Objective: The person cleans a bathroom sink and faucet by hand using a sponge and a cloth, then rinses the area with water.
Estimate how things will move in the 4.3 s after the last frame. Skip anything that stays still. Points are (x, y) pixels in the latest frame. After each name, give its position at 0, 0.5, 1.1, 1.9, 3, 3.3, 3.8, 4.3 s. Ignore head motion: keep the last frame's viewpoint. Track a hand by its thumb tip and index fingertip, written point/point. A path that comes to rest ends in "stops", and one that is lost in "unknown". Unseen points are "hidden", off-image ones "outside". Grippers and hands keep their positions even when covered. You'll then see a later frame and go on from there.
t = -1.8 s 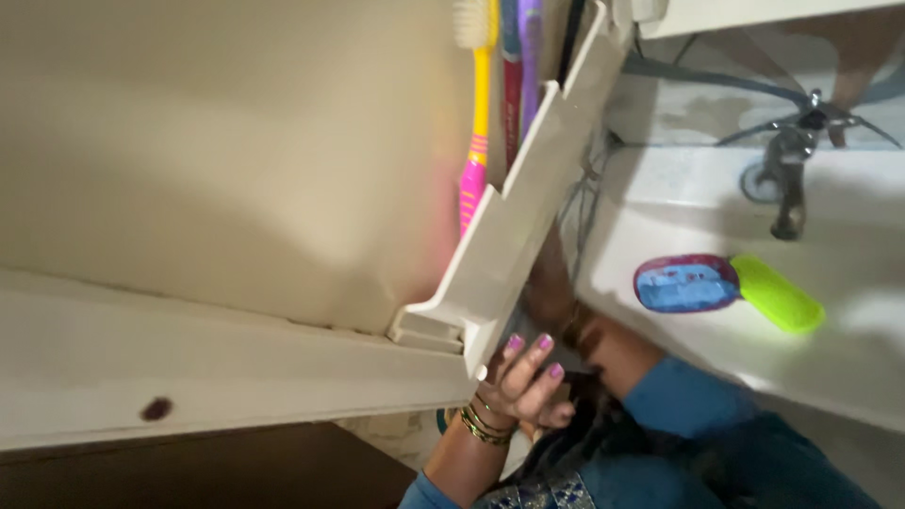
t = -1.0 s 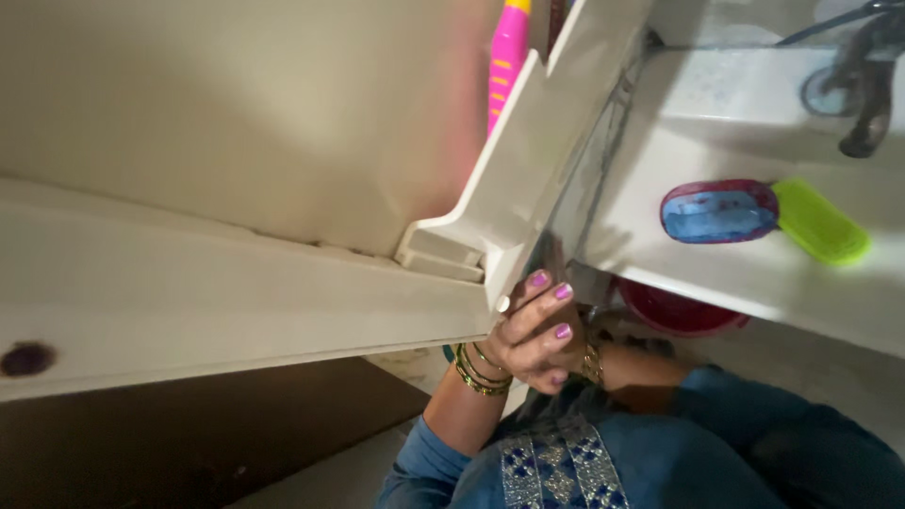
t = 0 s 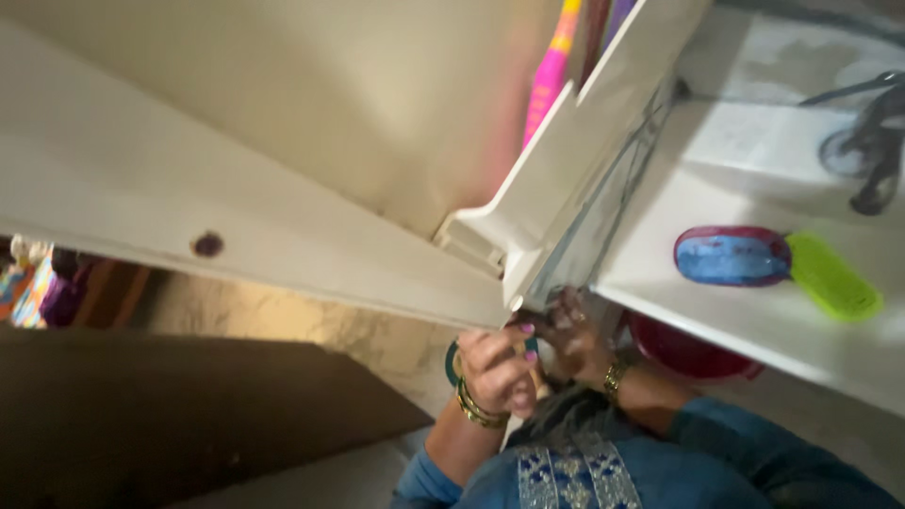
maroon soap dish with blue soap: (731, 256) (731, 256) (731, 256) (731, 256) (731, 256) (731, 256) (731, 256) (698, 255)
small grey-green scrub sponge: (564, 303) hidden hidden (620, 202) (652, 154) (591, 240) (701, 306) (786, 350)
left hand: (524, 389)/(528, 356) (584, 325)/(583, 289) (571, 308)/(568, 287) (588, 305)/(582, 281) (575, 297)/(565, 276) (574, 296)/(565, 279) (579, 291)/(572, 274) (679, 296)/(668, 217)
right hand: (532, 332)/(518, 306) (561, 238)/(566, 206) (629, 146)/(623, 125) (599, 227)/(612, 189) (650, 180)/(653, 154) (595, 256)/(584, 240) (671, 327)/(685, 307) (785, 363)/(780, 334)

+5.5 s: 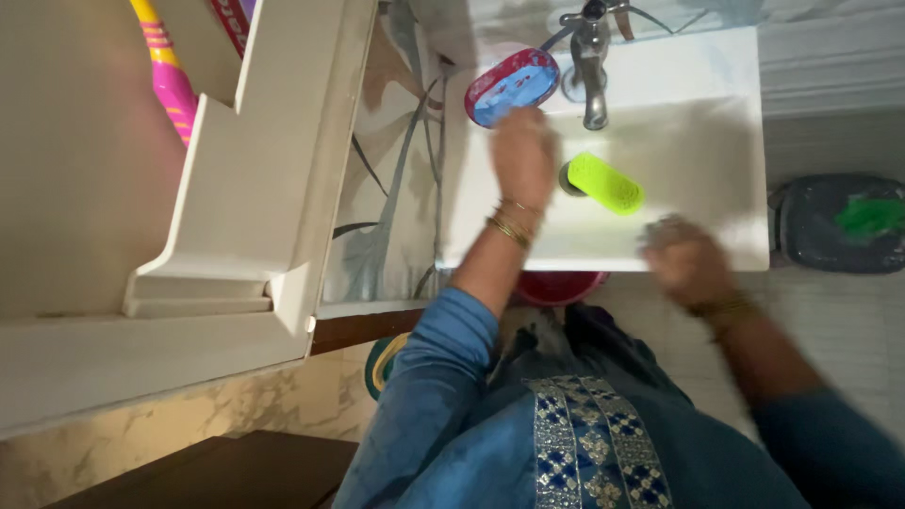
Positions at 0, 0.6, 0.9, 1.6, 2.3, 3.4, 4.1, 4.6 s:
lime green plastic brush: (605, 184) (562, 153) (512, 85) (502, 93) stops
small grey-green scrub sponge: (662, 232) (560, 245) (674, 227) (480, 184) (547, 181) (567, 256) (479, 275) (459, 280)
left hand: (549, 139)/(542, 123) (536, 174)/(529, 143) (503, 112)/(483, 73) (476, 218)/(474, 198) (470, 226)/(473, 199) (456, 217)/(463, 191) (449, 267)/(460, 234) (375, 414)/(410, 371)
right hand: (638, 248)/(639, 241) (556, 273)/(547, 257) (660, 266)/(653, 235) (486, 225)/(477, 180) (525, 233)/(535, 185) (576, 283)/(559, 262) (491, 303)/(479, 283) (459, 301)/(447, 285)

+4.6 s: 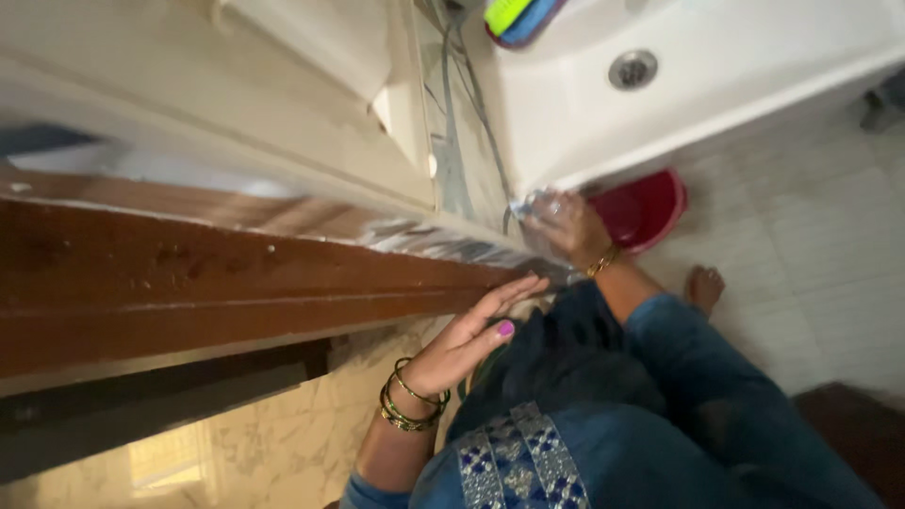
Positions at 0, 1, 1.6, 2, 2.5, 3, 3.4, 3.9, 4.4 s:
small grey-green scrub sponge: (537, 206) (536, 245) (755, 157) (849, 117) (867, 111) (805, 102) (823, 60) (884, 6) (842, 44)
left hand: (511, 325)/(531, 273) (482, 334)/(513, 291) (558, 254)/(573, 226) (612, 161)/(602, 145) (634, 142)/(635, 117) (631, 120)/(629, 102) (630, 115)/(625, 103) (638, 130)/(637, 115) (639, 135)/(635, 121)
right hand: (544, 230)/(526, 215) (531, 266)/(529, 228) (691, 156)/(729, 146) (760, 128)/(788, 133) (838, 123)/(844, 122) (808, 99)/(806, 108) (818, 51)/(845, 53) outside/(869, 14) (857, 39)/(805, 52)

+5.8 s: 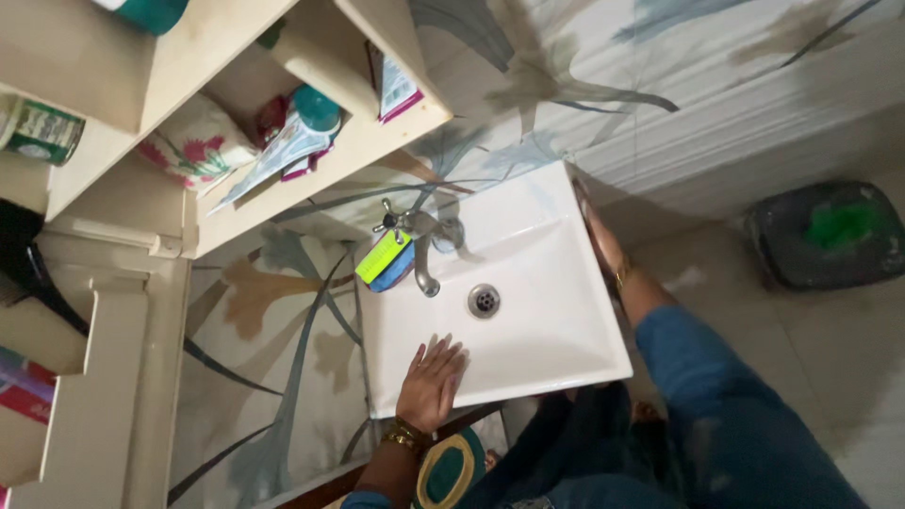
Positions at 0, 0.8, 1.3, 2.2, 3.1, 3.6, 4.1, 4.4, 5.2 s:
small grey-green scrub sponge: (577, 187) (604, 279) (597, 240) (571, 342) (487, 335) (490, 306) (545, 304) (432, 369) (380, 295)
left hand: (452, 375)/(463, 353) (455, 371)/(466, 351) (460, 368)/(468, 353) (449, 354)/(445, 331) (448, 367)/(447, 342) (448, 364)/(444, 342) (444, 358)/(440, 333) (374, 384)/(365, 356) (419, 404)/(399, 380)
right hand: (586, 205)/(561, 212) (610, 283)/(586, 275) (576, 297)/(594, 251) (583, 361)/(576, 343) (476, 355)/(478, 313) (497, 344)/(485, 324) (539, 346)/(548, 326) (439, 400)/(431, 382) (374, 295)/(383, 286)

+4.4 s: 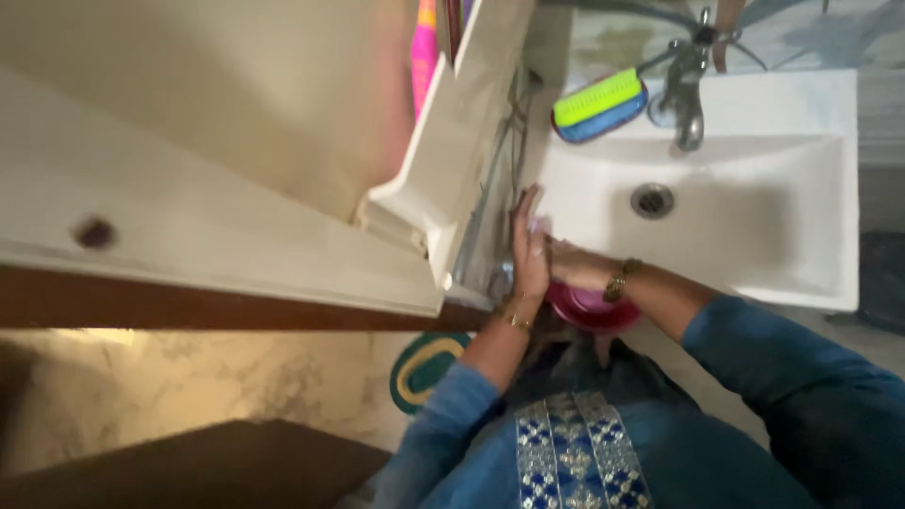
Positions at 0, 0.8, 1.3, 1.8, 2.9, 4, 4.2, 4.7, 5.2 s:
small grey-green scrub sponge: (544, 243) (514, 148) (526, 123) hidden hidden hidden hidden hidden hidden
left hand: (544, 218)/(538, 188) (553, 264)/(533, 234) (575, 261)/(574, 240) (589, 263)/(583, 251) (582, 254)/(586, 237) (579, 256)/(585, 243) (578, 257)/(583, 243) stops
right hand: (543, 274)/(531, 256) (520, 142)/(511, 143) (530, 127)/(523, 122) (521, 135)/(526, 119) (528, 65)/(547, 21) (584, 9)/(614, 8) outside (591, 4)/(624, 15) outside

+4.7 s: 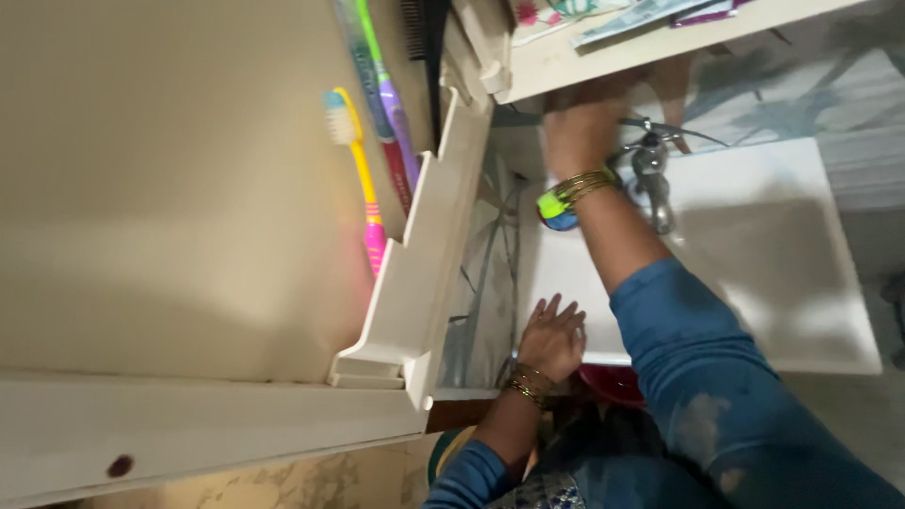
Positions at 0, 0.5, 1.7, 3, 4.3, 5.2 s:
small grey-green scrub sponge: hidden hidden (816, 93) (674, 146) (601, 285) (601, 285)
chrome faucet handle: (651, 140) (651, 140) (651, 140) (651, 140) (638, 158) (634, 145)
left hand: (578, 337)/(583, 323) (574, 334)/(578, 321) (565, 335)/(571, 320) (568, 336)/(573, 324) (656, 184)/(619, 173) (585, 212)/(585, 208)
right hand: (546, 119)/(577, 122) (659, 60)/(715, 36) (815, 79)/(834, 101) (695, 131)/(667, 125) (636, 285)/(626, 293) (613, 256)/(609, 259)

